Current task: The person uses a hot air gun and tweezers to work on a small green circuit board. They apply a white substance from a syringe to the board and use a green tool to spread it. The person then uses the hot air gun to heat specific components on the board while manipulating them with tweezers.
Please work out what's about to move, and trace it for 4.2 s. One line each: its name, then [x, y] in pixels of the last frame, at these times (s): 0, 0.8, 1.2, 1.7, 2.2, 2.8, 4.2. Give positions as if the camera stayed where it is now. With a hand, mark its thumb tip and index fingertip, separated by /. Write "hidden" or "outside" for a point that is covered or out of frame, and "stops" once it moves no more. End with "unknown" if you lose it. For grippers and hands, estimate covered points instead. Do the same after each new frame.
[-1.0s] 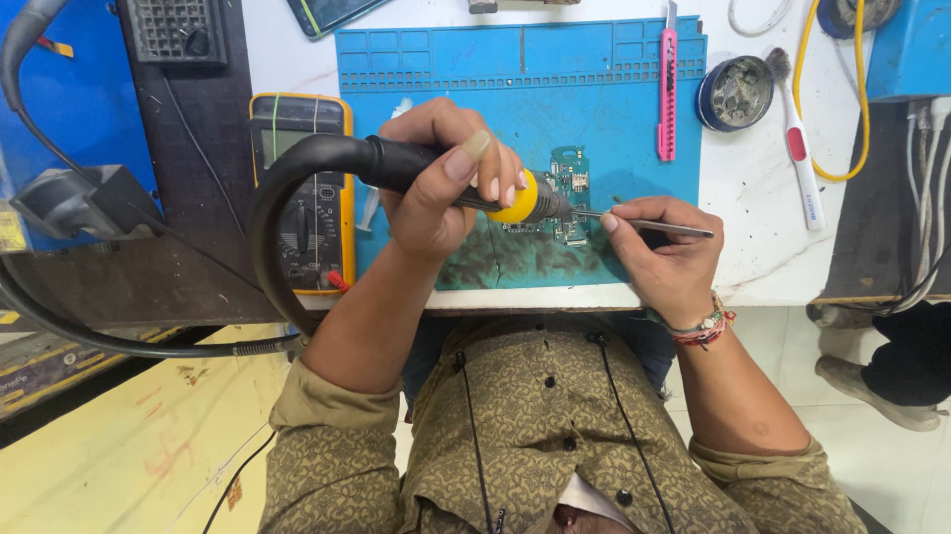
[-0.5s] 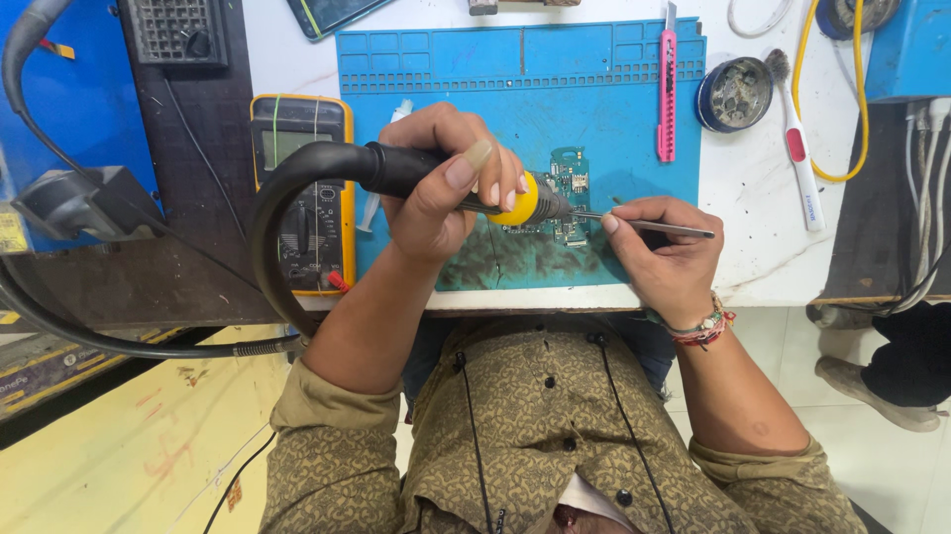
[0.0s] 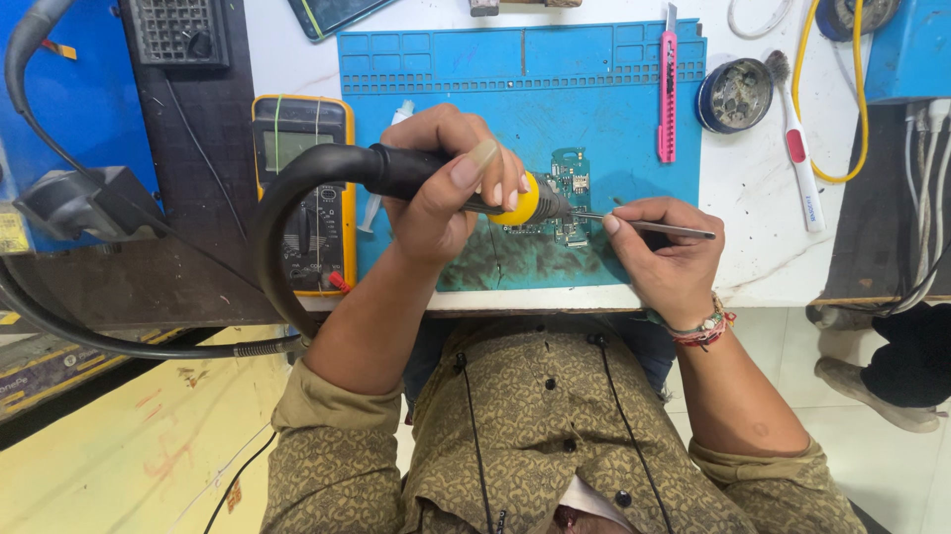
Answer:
black and yellow hot air gun: [464, 184] [470, 185] [470, 186] [470, 188] [469, 188] [536, 139] [522, 163]
left hand: [468, 158]/[473, 180] [481, 159]/[482, 181] [484, 162]/[484, 181] [485, 167]/[484, 185] [484, 167]/[483, 186] [615, 132]/[577, 160] [605, 150]/[568, 179]

